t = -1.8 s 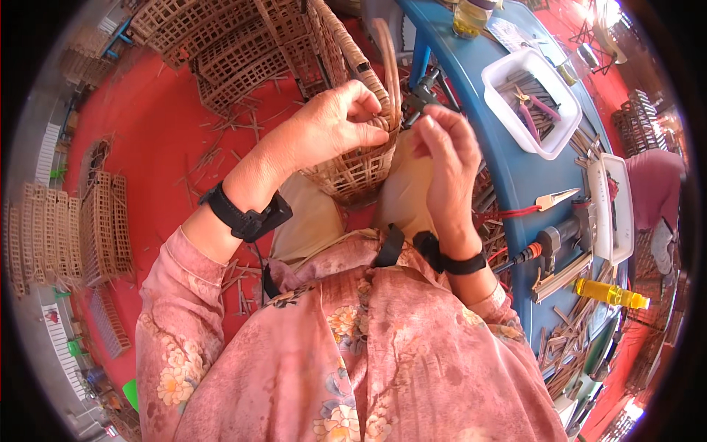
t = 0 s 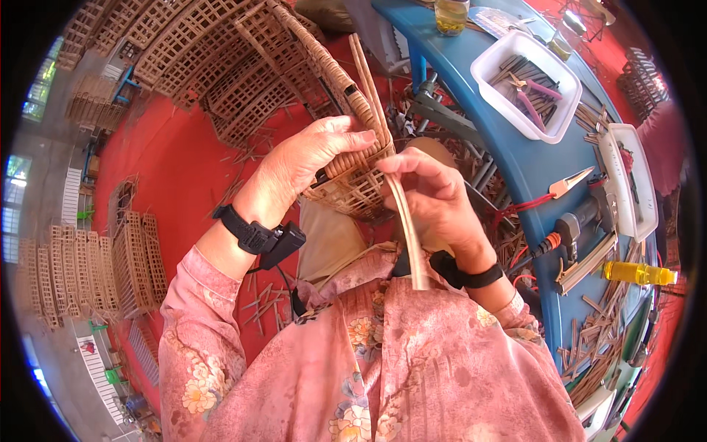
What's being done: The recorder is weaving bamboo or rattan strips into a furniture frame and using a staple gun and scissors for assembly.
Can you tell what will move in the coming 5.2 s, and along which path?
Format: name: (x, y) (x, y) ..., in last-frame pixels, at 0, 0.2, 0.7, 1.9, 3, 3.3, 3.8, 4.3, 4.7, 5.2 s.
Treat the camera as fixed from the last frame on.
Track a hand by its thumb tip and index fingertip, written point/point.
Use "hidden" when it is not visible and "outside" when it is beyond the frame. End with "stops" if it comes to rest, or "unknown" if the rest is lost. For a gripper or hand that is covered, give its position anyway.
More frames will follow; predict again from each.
shorter double rattan strip: (409, 227) (449, 148) (417, 106) (377, 186) (401, 182) (382, 174) (387, 172) (388, 168) (380, 169) (379, 170)
longer double rattan strip: (368, 86) (364, 81) (350, 87) (366, 84) (370, 83) stops
left hand: (374, 132)/(385, 134) (369, 128)/(381, 134) (365, 154)/(353, 152) (363, 141)/(374, 153) stops
right hand: (392, 194)/(377, 170) (387, 165)/(382, 158) (431, 132)/(417, 158) (387, 229)/(383, 222) (395, 195)/(385, 185) (384, 189)/(377, 184) (385, 185)/(374, 180) (391, 175)/(377, 180) (385, 177)/(372, 185) (380, 179)/(370, 182)

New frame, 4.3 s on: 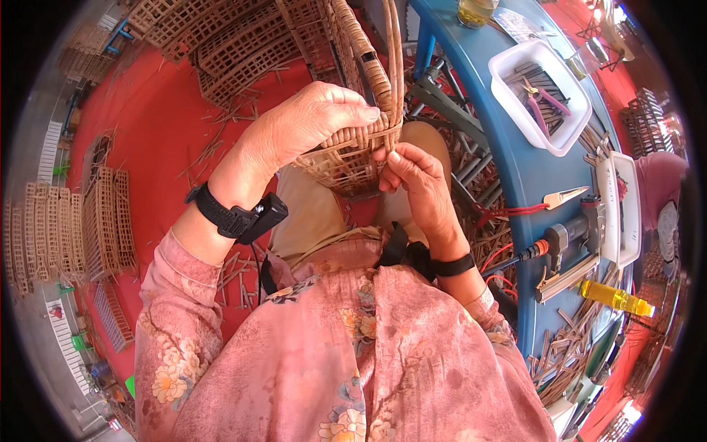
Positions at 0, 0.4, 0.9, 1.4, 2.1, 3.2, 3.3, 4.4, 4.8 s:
right hand: (391, 156)/(374, 158) (385, 156)/(369, 163) (379, 158)/(366, 159) (380, 160)/(367, 163) (376, 156)/(366, 157) (378, 159)/(369, 154) (378, 158)/(369, 154) (384, 159)/(381, 148) (385, 156)/(384, 147)

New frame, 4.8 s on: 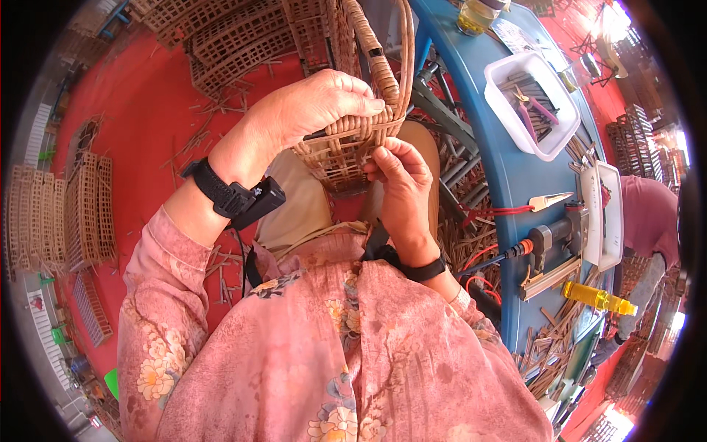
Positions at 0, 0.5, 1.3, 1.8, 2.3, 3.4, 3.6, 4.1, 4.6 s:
shorter double rattan strip: (378, 141) (374, 142) (373, 138) (367, 153) (373, 160) (439, 66) stops
longer double rattan strip: (408, 53) (407, 55) (407, 49) (408, 51) (408, 48) (405, 46) (411, 25) (468, 75) (273, 139)
left hand: (379, 107)/(382, 119) (378, 107)/(383, 116) (379, 107)/(384, 117) (382, 105)/(385, 116) (382, 108)/(386, 119) (382, 108)/(385, 121) (377, 112)/(375, 123) (392, 125)/(368, 113) (392, 134)/(381, 123)
right hand: (380, 150)/(380, 142) (379, 148)/(378, 142) (376, 148)/(376, 137) (379, 138)/(391, 131) (384, 137)/(400, 118) (439, 44)/(427, 39) (420, 41)/(393, 42) (476, 85)/(471, 91) (306, 188)/(316, 182)

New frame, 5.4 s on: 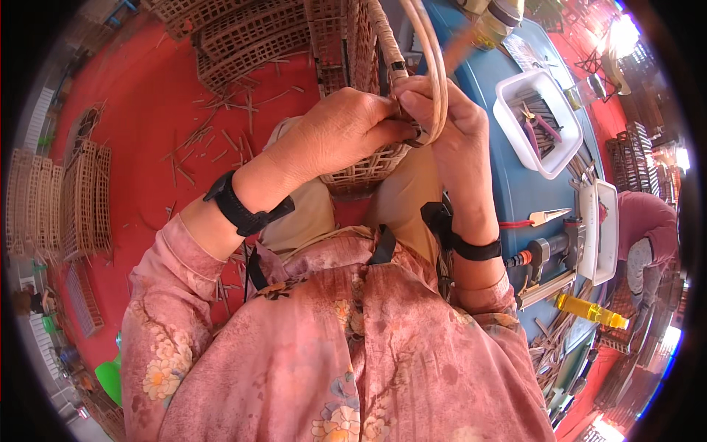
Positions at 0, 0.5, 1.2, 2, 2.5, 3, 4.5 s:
woven rattan basket frame: (359, 86) (359, 65) (361, 94) (361, 94) (374, 95) (373, 91) (372, 90)
shorter double rattan strip: (451, 57) (469, 97) (458, 100) (456, 130) (452, 139) (343, 226) (431, 107)
longer double rattan strip: (435, 72) (546, 49) (448, 236) (395, 244) (426, 208) stops
left hand: (409, 133)/(406, 125) (433, 143)/(406, 107) (417, 232)/(383, 222) (395, 224)/(365, 213) (397, 134)/(384, 117) (400, 133)/(403, 126) (407, 136)/(404, 114)
right hand: (411, 96)/(407, 85) (487, 96)/(463, 86) (471, 108)/(457, 117) (472, 143)/(453, 166) (465, 159)/(439, 183) (361, 237)/(385, 227) (467, 55)/(461, 65)

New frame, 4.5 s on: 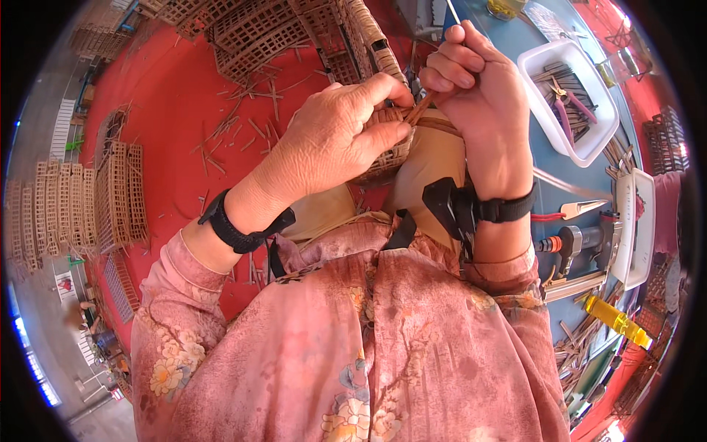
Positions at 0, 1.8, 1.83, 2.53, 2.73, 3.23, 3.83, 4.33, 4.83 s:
woven rattan basket frame: (359, 77) (360, 68) (360, 68) (368, 29) (362, 25) (349, 33) (370, 48) (331, 19) (344, 15)
shorter double rattan strip: (433, 88) (470, 58) (471, 59) (459, 61) (469, 83) (444, 46) (446, 42) (445, 53) (454, 50)
longer double rattan strip: (541, 177) (415, 137) (416, 137) hidden hidden hidden (449, 227) (426, 217) (439, 219)
left hand: (407, 124)/(403, 98) (432, 112)/(416, 102) (433, 115)/(416, 103) (421, 102)/(401, 93) (423, 127)/(403, 107) (412, 100)/(383, 92) (418, 97)/(390, 86) (414, 107)/(389, 101) (424, 103)/(401, 97)
right hand: (470, 25)/(462, 37) (421, 147)/(416, 143) (427, 140)/(423, 133) (399, 122)/(406, 117) (396, 122)/(405, 115) (389, 109)/(397, 102) (588, 253)/(603, 253) (581, 224)/(576, 250) (578, 222)/(573, 245)

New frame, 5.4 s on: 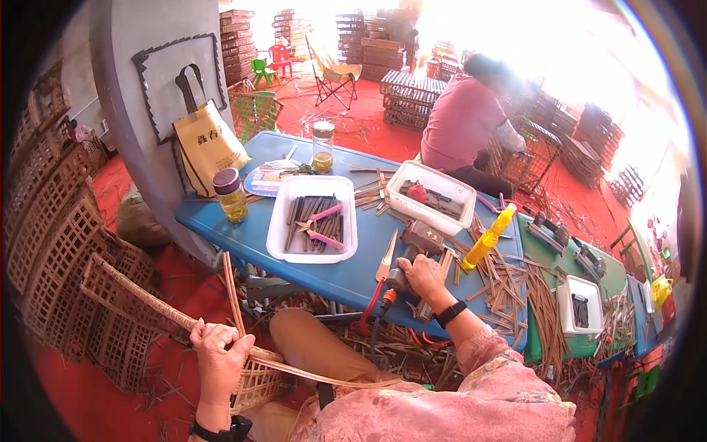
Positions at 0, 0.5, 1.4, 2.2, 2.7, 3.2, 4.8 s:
woven rattan basket frame: (177, 329) (179, 328) (182, 329) (177, 336) (183, 338) (202, 392) (201, 385)
shorter double rattan strip: (233, 294) (232, 295) (231, 292) (231, 293) (238, 281) (215, 325) (213, 320)
longer double rattan strip: (320, 378) (323, 378) (321, 378) (322, 380) (325, 374) (269, 394) hidden
gray pneumatic staple gun: (418, 254) (417, 254) (418, 254) (429, 241) (443, 252) (332, 376) (314, 395)
left hand: (253, 340)/(238, 346) (252, 340)/(237, 348) (248, 336)/(234, 347) (248, 336)/(236, 345) (254, 334)/(246, 335) (243, 368)/(234, 379) (242, 362)/(237, 372)
right hand: (398, 258)/(416, 268) (398, 257)/(414, 268) (392, 256)/(411, 267) (415, 252)/(416, 253) (442, 306)/(432, 280) (359, 413)/(331, 375) (339, 411)/(309, 380)

